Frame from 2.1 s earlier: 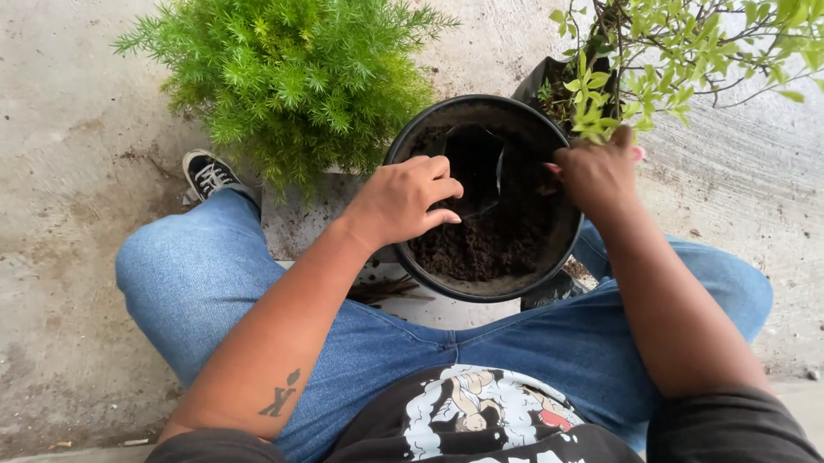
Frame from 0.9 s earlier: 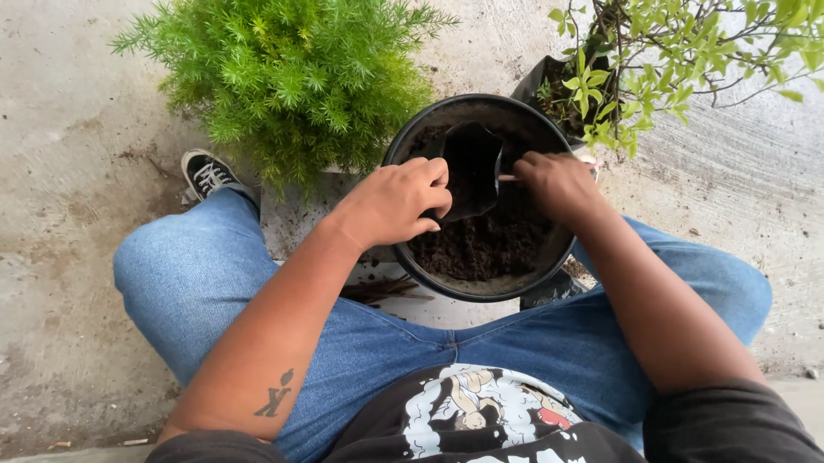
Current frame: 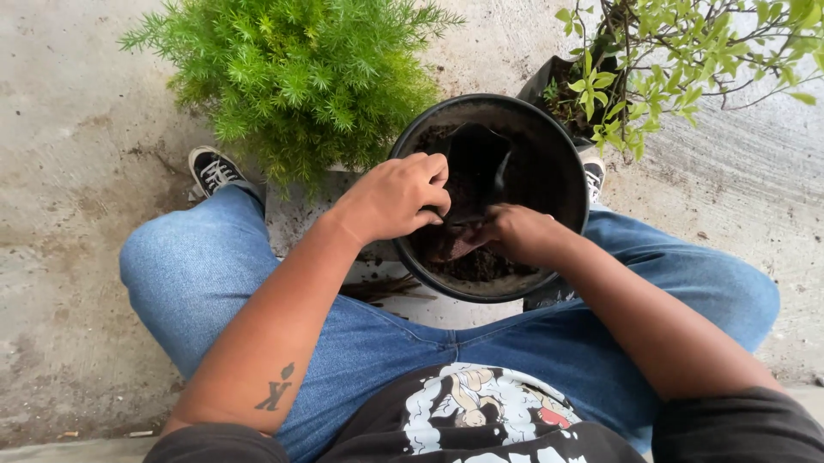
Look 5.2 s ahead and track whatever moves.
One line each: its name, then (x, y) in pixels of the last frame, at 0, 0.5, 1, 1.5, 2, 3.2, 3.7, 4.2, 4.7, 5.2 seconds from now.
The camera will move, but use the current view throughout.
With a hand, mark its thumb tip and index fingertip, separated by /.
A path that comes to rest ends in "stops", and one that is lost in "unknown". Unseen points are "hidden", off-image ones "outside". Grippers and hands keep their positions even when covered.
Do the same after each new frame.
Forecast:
pink garden trowel: (479, 237) (527, 219) (483, 246) (548, 204) (506, 213) (545, 180) (560, 165) (559, 166) (538, 184) (530, 189)
left hand: (437, 225)/(430, 213) (439, 217)/(427, 209) (456, 178)/(454, 185) (455, 170)/(453, 170) (454, 171)/(447, 172) (450, 169)/(445, 172) (446, 171)/(442, 173) (450, 176)/(447, 172) (447, 182)/(443, 178) (445, 181)/(441, 176)
right hand: (492, 251)/(478, 249) (550, 228)/(524, 222) (492, 245)/(488, 241) (563, 202)/(565, 196) (516, 211)/(522, 203) (549, 184)/(558, 192) (561, 178)/(566, 173) (569, 176)/(562, 167) (549, 182)/(542, 186) (527, 188)/(533, 191)

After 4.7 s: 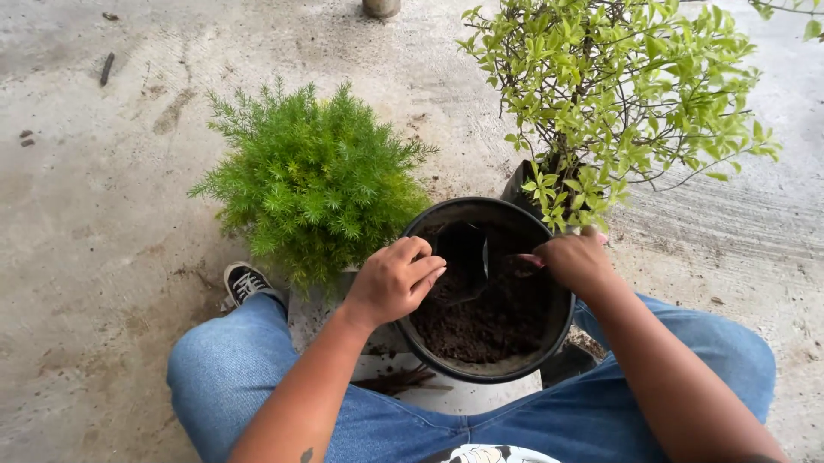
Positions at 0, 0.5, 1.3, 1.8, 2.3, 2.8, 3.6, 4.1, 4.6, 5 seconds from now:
pink garden trowel: (532, 261) (524, 267) (523, 290) (525, 286) (530, 286) (525, 272) (527, 294) (534, 291) (515, 233) (482, 239)
left hand: (441, 269)/(438, 265) (439, 268)/(435, 265) (438, 266)/(435, 264) (438, 267)/(435, 267) (441, 268)/(438, 268) (440, 268)/(438, 270) (439, 270)/(436, 271) (435, 262)/(430, 259) (431, 264)/(407, 274) (436, 273)/(414, 284)
right hand: (541, 259)/(536, 263) (520, 267)/(528, 268) (525, 284)/(526, 288) (524, 281)/(533, 280) (532, 284)/(539, 283) (537, 275)/(537, 278) (523, 293)/(532, 291) (536, 292)/(538, 292) (527, 233)/(528, 239) (499, 240)/(496, 234)

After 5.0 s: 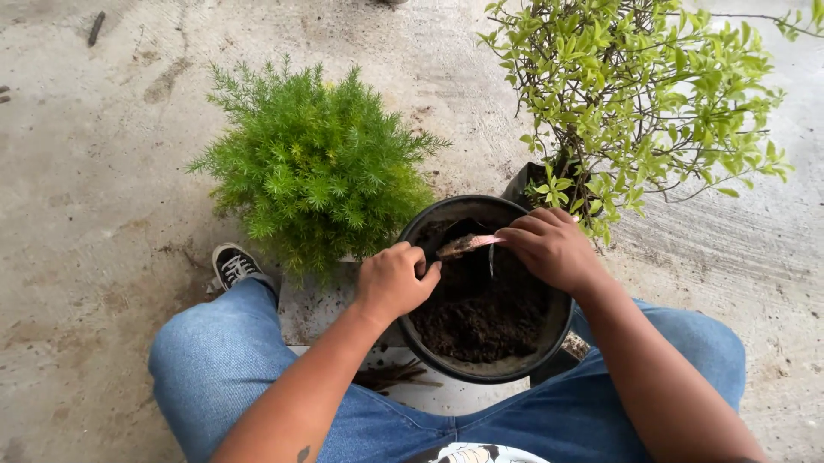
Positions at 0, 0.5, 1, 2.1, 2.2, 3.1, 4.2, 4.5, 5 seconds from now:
pink garden trowel: (487, 239) (497, 235) (500, 229) (544, 274) (536, 254) (525, 235) (530, 233) (518, 241) (519, 240)
left hand: (437, 271)/(414, 279) (448, 274)/(413, 282) (441, 275)/(414, 281) (410, 265)/(401, 271) (410, 264)/(399, 271) (407, 262)/(399, 269) (410, 266)/(399, 270) (411, 266)/(401, 271) (400, 248)/(394, 257)
right hand: (504, 241)/(501, 234) (515, 236)/(511, 229) (515, 234)/(514, 224) (548, 270)/(559, 270) (538, 254)/(553, 254) (528, 238)/(542, 241) (536, 239)/(548, 240) (527, 244)/(532, 247) (523, 241)/(531, 248)

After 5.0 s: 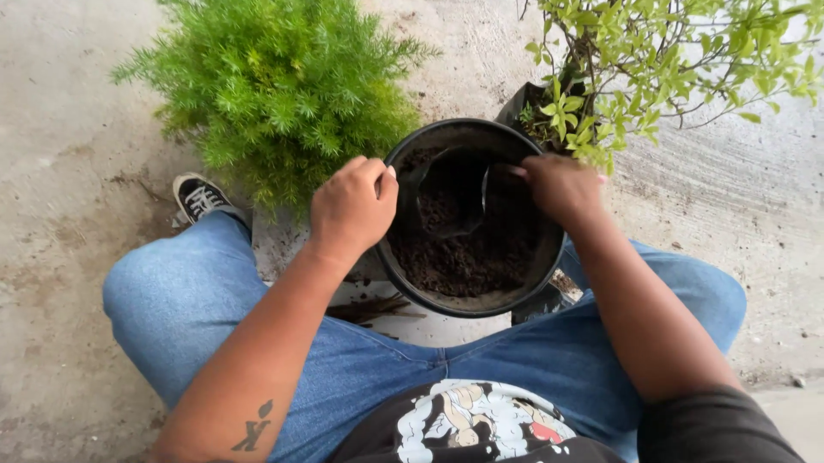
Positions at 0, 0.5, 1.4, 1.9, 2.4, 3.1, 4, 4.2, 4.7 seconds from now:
pink garden trowel: (519, 171) (526, 163) (535, 167) (515, 195) (523, 205) (515, 183) (521, 235) (528, 234) (505, 210)
left hand: (390, 178)/(383, 189) (386, 177)/(378, 188) (385, 179)/(378, 187) (384, 178)/(375, 188) (382, 175)/(374, 185) (385, 177)/(374, 186) (374, 173)/(366, 184) (383, 172)/(370, 184) (423, 188)/(404, 169)
right hand: (524, 172)/(531, 179) (539, 171)/(534, 165) (536, 169)/(548, 172) (516, 195)/(531, 196) (518, 206)/(536, 203) (524, 188)/(519, 178) (530, 236)/(524, 231) (538, 234)/(532, 228) (525, 218)/(514, 207)

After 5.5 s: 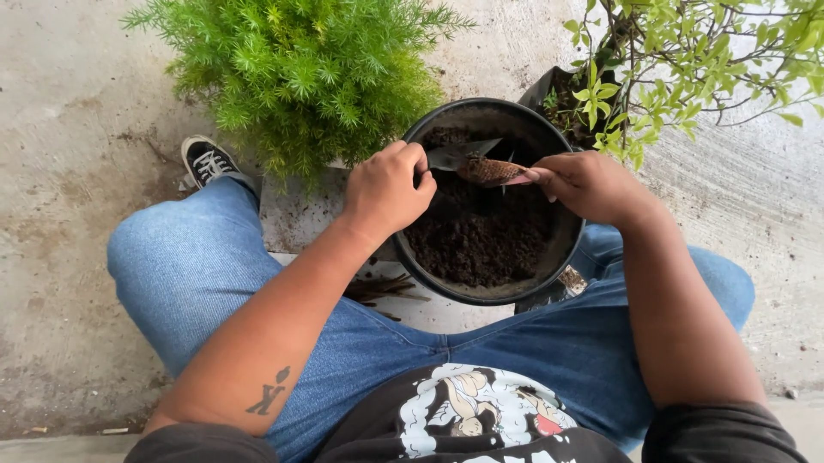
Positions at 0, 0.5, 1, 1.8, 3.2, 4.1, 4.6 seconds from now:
pink garden trowel: (520, 175) (536, 179) (488, 180) (498, 202) (495, 193) (632, 168) (527, 161)
small black plastic grow bag: (463, 184) (465, 171) (468, 167) (469, 172) stops
left hand: (426, 179)/(417, 176) (427, 167)/(424, 171) (433, 175)/(424, 178) (430, 172)/(420, 176) (432, 170)/(420, 175) (424, 172)/(416, 181) (474, 228)/(467, 201)
right hand: (538, 177)/(536, 187) (554, 188)/(551, 168) (499, 188)/(499, 176) (502, 214)/(502, 212) (505, 199)/(499, 193) (630, 181)/(655, 169) (540, 164)/(541, 170)

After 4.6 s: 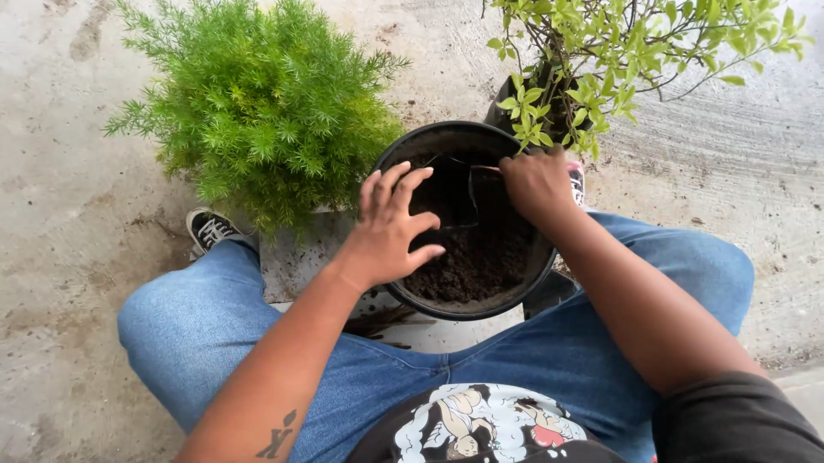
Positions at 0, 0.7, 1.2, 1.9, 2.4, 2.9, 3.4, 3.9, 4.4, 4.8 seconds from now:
pink garden trowel: (496, 171) (516, 181) (492, 218) (491, 223) (504, 217) (521, 215) (491, 189) (458, 194) (457, 185) (436, 209)
small black plastic grow bag: (447, 193) (447, 193) (447, 193) (447, 193) (447, 193) (447, 193) (431, 197) (434, 208) (433, 205) (429, 189)
left hand: (441, 248)/(431, 224) (392, 186)/(389, 163) (375, 180)/(367, 181) (381, 194)/(368, 204) (389, 185)/(377, 188) (407, 199)/(385, 200) (397, 203)/(383, 209) (393, 203)/(381, 211) stops
right hand: (509, 171)/(512, 177) (534, 183)/(537, 199) (491, 221)/(510, 220) (490, 226)/(507, 224) (503, 216)/(517, 216) (526, 211)/(531, 217) (502, 189)/(503, 200) (464, 201)/(473, 194) (473, 194)/(471, 181) (455, 212)/(449, 198)

